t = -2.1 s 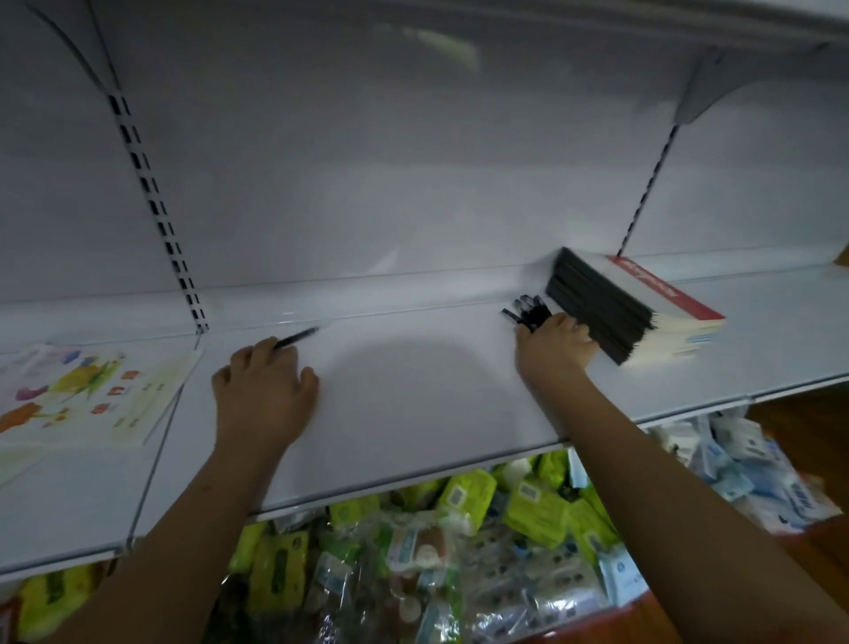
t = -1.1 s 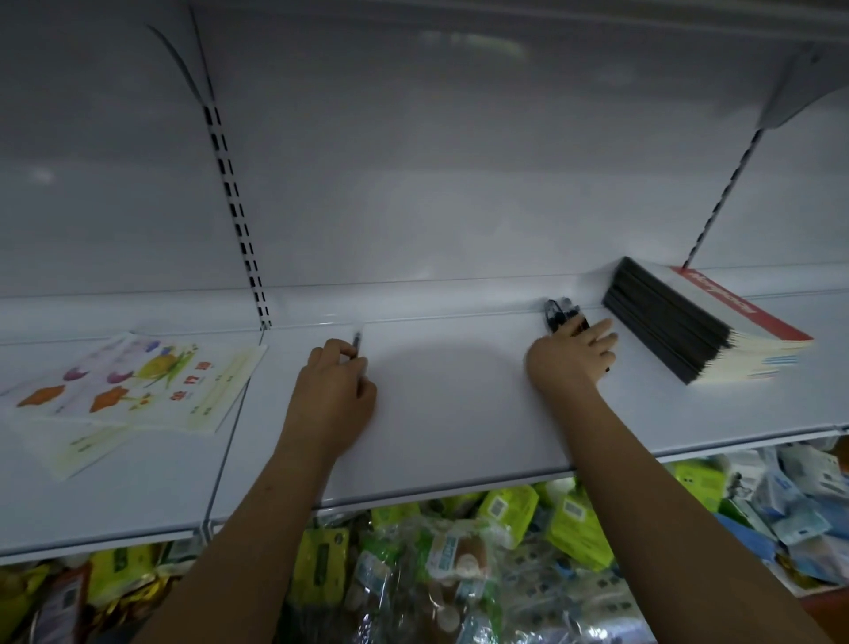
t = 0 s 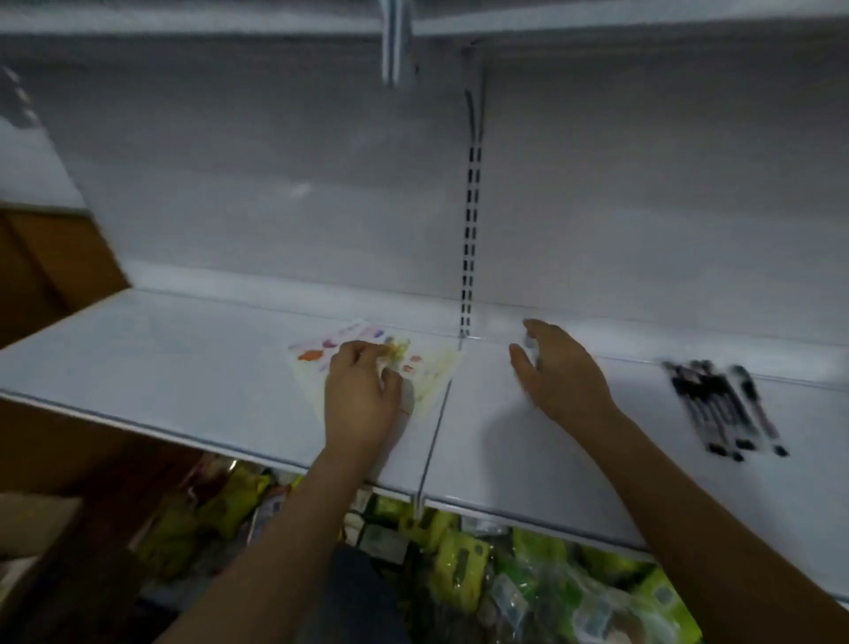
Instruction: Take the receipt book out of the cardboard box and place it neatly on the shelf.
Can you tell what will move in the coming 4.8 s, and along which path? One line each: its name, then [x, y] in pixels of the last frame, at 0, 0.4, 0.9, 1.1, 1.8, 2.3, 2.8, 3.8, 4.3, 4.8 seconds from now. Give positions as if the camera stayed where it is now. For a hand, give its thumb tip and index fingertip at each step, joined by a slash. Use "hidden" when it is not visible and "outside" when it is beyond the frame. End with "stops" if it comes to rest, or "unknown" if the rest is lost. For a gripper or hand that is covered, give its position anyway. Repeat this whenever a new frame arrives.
bunch of black-capped pens: [720, 409] [720, 409] [720, 409] [720, 409] [720, 409] [720, 409] [733, 408] [748, 407] [717, 398] [621, 384]
thin stack of snail-cover booklets: [375, 368] [350, 366] [334, 374] [333, 379] [346, 315] [390, 340] [803, 394] outside stops
left hand: [389, 370]/[386, 354] [356, 403]/[309, 368] [307, 360]/[298, 370] [311, 375]/[301, 378] [331, 329]/[331, 320] [372, 379]/[357, 360] [675, 429]/[664, 386] [761, 446]/[753, 428] [754, 434]/[724, 414] [665, 427]/[638, 389]
right hand: [514, 347]/[529, 323] [369, 381]/[410, 349] [345, 364]/[387, 353] [356, 368]/[389, 360] [374, 313]/[386, 315] [428, 377]/[427, 350] [846, 413]/[835, 389] [831, 484]/[797, 443] [842, 483]/[799, 439] outside/[799, 425]

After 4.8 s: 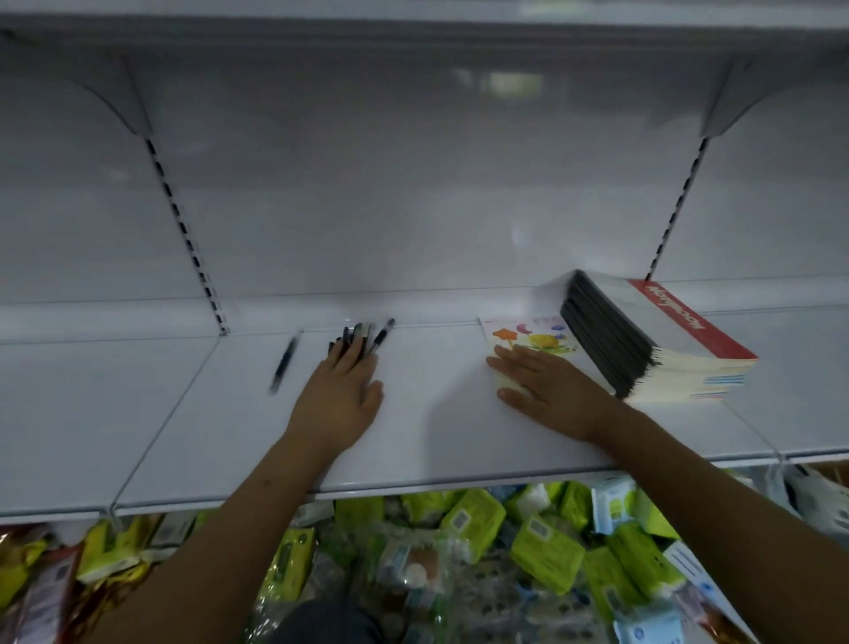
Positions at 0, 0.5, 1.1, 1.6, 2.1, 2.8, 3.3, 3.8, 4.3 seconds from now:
bunch of black-capped pens: [354, 349] [344, 364] stops
thin stack of snail-cover booklets: [541, 351] [512, 353] hidden hidden hidden hidden hidden hidden hidden
thick stack of snail-cover booklets: outside outside outside outside outside outside [63, 396] [46, 395] [75, 389]
left hand: [379, 380]/[374, 351] [258, 376]/[260, 343] unknown
right hand: [504, 389]/[490, 355] [303, 311]/[306, 297] outside outside outside outside [154, 412]/[120, 401] [84, 402]/[93, 401] [101, 352]/[106, 351]

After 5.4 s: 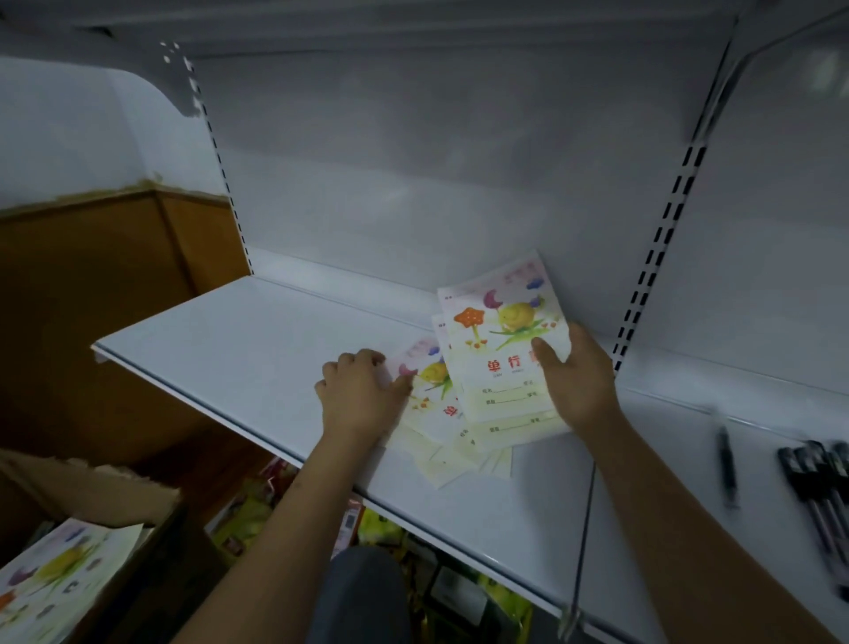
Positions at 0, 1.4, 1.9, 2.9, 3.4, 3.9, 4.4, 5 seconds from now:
thick stack of snail-cover booklets: [501, 359] [540, 312] [590, 345] [549, 333] [566, 355] [558, 347] [489, 417] [506, 354]
left hand: [408, 368]/[380, 359] [498, 307]/[504, 279] [474, 421]/[442, 391] [473, 315]/[469, 312] [502, 441]/[442, 406] [465, 332]/[498, 346] [441, 405]/[427, 409] [469, 364]/[462, 344]
right hand: [540, 337]/[545, 331] [559, 330]/[556, 310] [603, 348]/[610, 332] [575, 351]/[568, 334] [591, 358]/[596, 348] [585, 354]/[579, 335] [520, 405]/[551, 418] [526, 364]/[537, 345]

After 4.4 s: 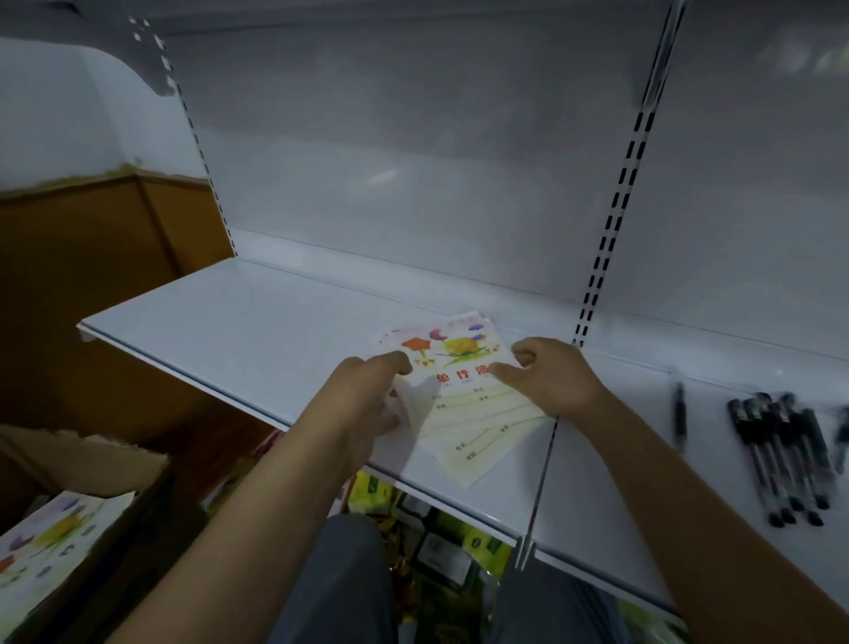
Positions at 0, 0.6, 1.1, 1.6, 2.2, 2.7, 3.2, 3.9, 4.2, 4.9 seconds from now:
bunch of black-capped pens: [783, 455] [783, 455] [783, 455] [783, 455] [783, 455] [783, 455] [783, 455] [783, 455] [772, 471] [800, 444]
thick stack of snail-cover booklets: [458, 378] [470, 316] [496, 316] [513, 330] outside outside outside outside outside outside
left hand: [410, 366]/[399, 372] [434, 325]/[429, 308] [475, 338]/[455, 319] [509, 372]/[499, 345] outside outside outside outside outside outside
right hand: [488, 368]/[517, 378] [487, 324]/[501, 309] [517, 304]/[541, 284] [546, 313]/[559, 299] outside outside outside outside outside outside

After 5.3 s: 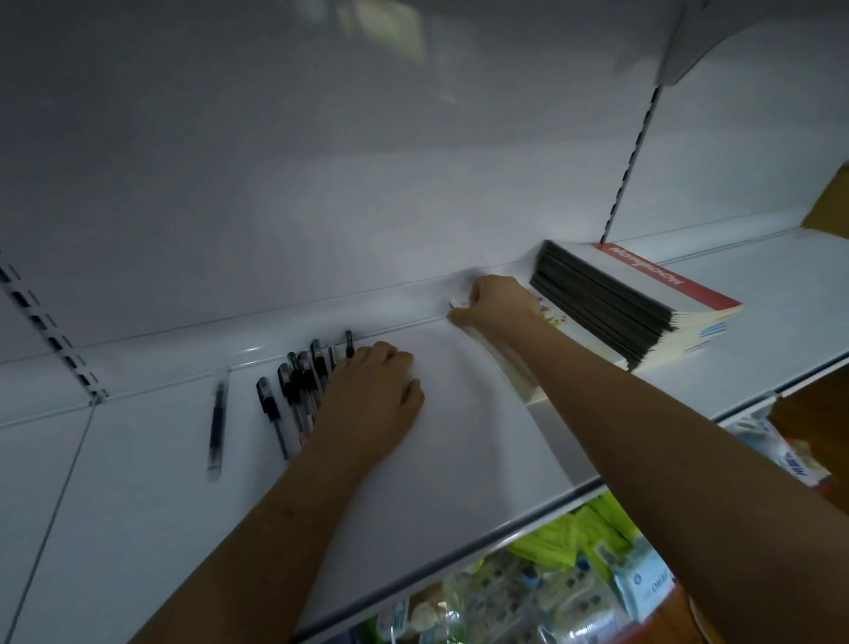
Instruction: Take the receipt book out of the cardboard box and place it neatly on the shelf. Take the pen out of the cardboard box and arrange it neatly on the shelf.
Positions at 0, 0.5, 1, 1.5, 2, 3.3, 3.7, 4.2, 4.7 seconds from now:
thick stack of snail-cover booklets: [537, 343] [538, 337] [517, 334] [530, 335] [528, 333] hidden hidden hidden hidden
left hand: [415, 380]/[407, 365] [413, 379]/[408, 366] [500, 391]/[463, 369] [490, 380]/[493, 379] [460, 331]/[469, 323] unknown
right hand: [455, 312]/[476, 308] [447, 309]/[481, 298] [550, 327]/[539, 328] [584, 355]/[572, 351] [549, 362]/[546, 343] outside/[47, 365] unknown

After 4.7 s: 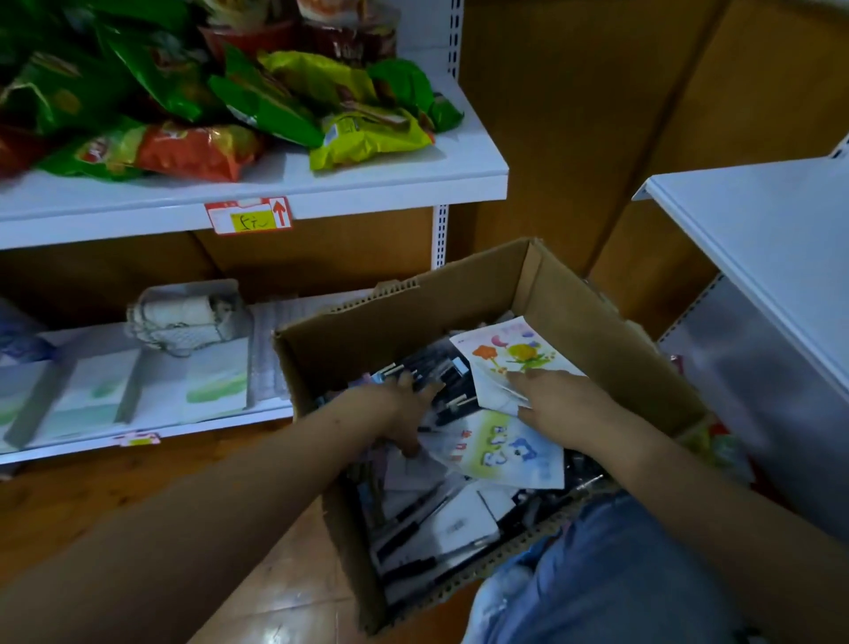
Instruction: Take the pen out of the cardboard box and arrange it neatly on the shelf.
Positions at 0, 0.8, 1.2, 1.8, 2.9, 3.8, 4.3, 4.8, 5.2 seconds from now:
few snail-cover booklets: [520, 364] [529, 370] [518, 337] [580, 365] hidden hidden hidden hidden hidden
handful of black gel pens: [427, 381] [445, 373] [420, 384] [433, 396] outside outside outside hidden hidden
left hand: [408, 450]/[436, 368] [452, 386]/[436, 354] [436, 400]/[417, 392] [461, 398]/[457, 418] outside outside outside outside outside
right hand: [515, 403]/[506, 364] [492, 432]/[528, 350] [550, 373]/[553, 378] [602, 348]/[608, 366] outside outside outside outside unknown

